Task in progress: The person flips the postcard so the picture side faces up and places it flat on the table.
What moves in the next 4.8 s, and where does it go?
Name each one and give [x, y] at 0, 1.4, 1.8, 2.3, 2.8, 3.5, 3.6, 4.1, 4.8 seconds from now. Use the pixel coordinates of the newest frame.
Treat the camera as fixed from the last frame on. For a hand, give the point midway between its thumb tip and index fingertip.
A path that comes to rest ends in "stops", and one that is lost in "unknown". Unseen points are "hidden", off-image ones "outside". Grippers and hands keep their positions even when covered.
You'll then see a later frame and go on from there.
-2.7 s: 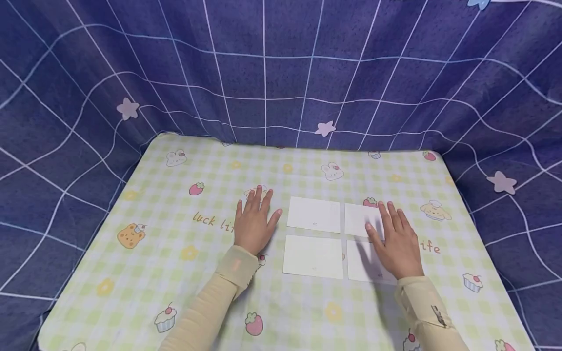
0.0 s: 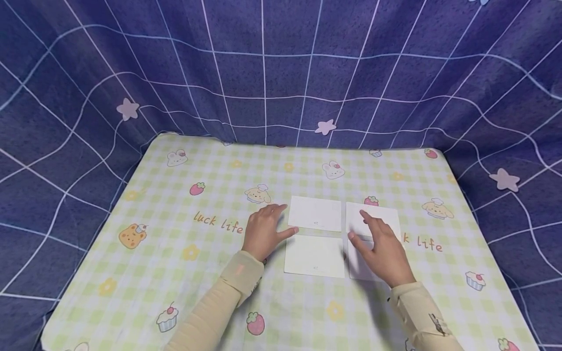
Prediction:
left hand: [286, 218] [290, 230] [289, 234] [289, 238] [290, 240] [290, 243] stops
right hand: [350, 223] [339, 234] [336, 236] [334, 239] [333, 242] [331, 244] [330, 245] stops

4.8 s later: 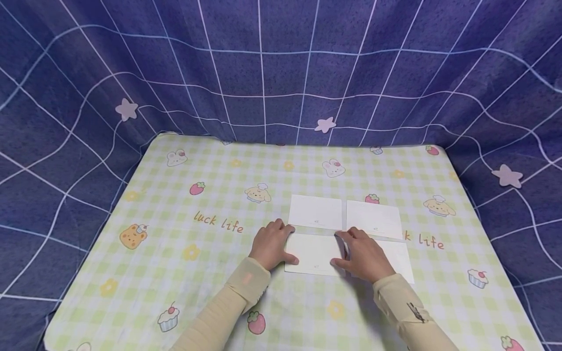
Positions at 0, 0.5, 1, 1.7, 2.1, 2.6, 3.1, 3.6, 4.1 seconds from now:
right hand: [329, 248] [329, 250] [328, 249] [329, 248] [330, 247] [330, 246] [336, 247] [335, 259] [336, 264]

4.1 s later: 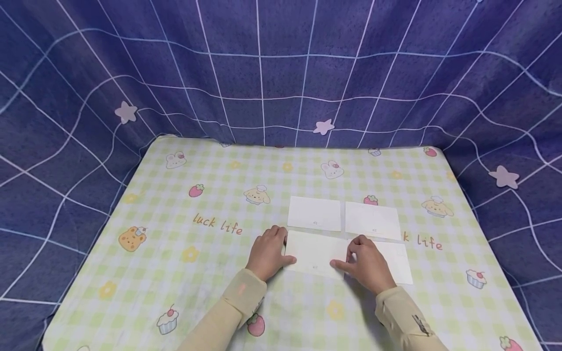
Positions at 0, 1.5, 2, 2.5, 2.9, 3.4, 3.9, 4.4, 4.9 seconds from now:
blue postcard with white Chinese text and white back: [316, 253] [319, 249] [321, 246] [322, 241] [321, 238] [321, 236] [321, 237] [319, 248] [321, 247]
left hand: [285, 252] [285, 249] [285, 246] [288, 241] [288, 239] [289, 238] [288, 241] [282, 240] [284, 243]
right hand: [335, 265] [337, 258] [339, 255] [340, 253] [341, 251] [347, 242] [343, 241] [342, 248] [343, 249]

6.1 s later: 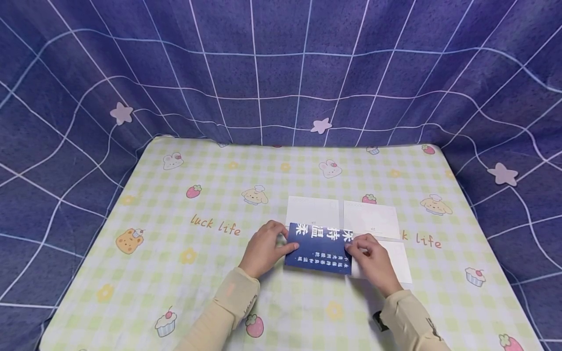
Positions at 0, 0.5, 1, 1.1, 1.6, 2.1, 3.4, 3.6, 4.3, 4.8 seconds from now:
blue postcard with white Chinese text and white back: [319, 248] [315, 248] [308, 247] [305, 247] [295, 249] [280, 250] [254, 249] [250, 250] [247, 250] [245, 252]
left hand: [287, 243] [283, 244] [276, 244] [273, 244] [263, 246] [249, 246] [224, 247] [220, 247] [216, 250] [216, 252]
right hand: [343, 250] [339, 251] [333, 249] [330, 249] [319, 252] [305, 252] [278, 252] [273, 253] [270, 253] [268, 254]

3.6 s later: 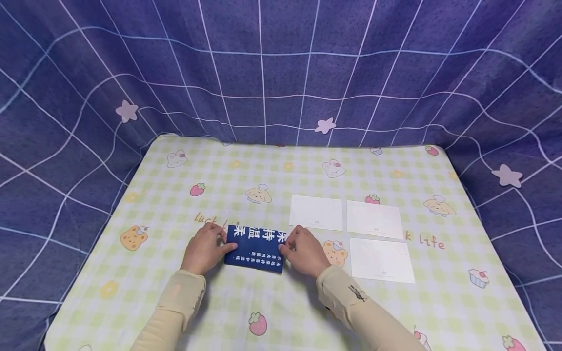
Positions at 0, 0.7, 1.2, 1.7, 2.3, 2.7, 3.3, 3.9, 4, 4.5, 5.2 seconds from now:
left hand: [224, 246] [220, 248] [220, 251] [221, 250] [222, 253] [224, 245] [232, 239] [251, 235] [253, 234] [263, 232] [279, 231]
right hand: [277, 252] [274, 252] [272, 253] [272, 253] [273, 254] [273, 254] [274, 252] [276, 248] [277, 248] [284, 244] [297, 240]

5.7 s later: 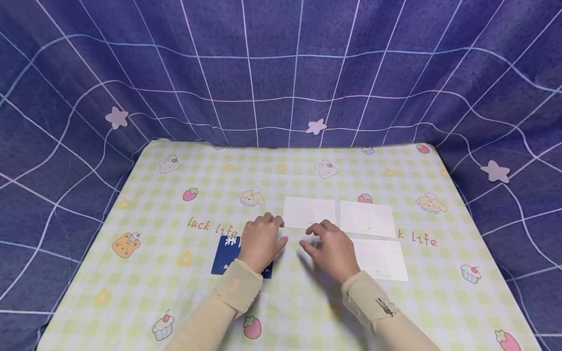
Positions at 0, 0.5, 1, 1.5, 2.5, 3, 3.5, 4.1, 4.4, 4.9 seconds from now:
left hand: [279, 233] [286, 235] [295, 237] [303, 239] [316, 241] [321, 242] [328, 243] [334, 245] [338, 248] [342, 251]
right hand: [298, 239] [309, 237] [321, 237] [333, 238] [351, 238] [361, 240] [370, 241] [375, 244] [379, 245] [382, 248]

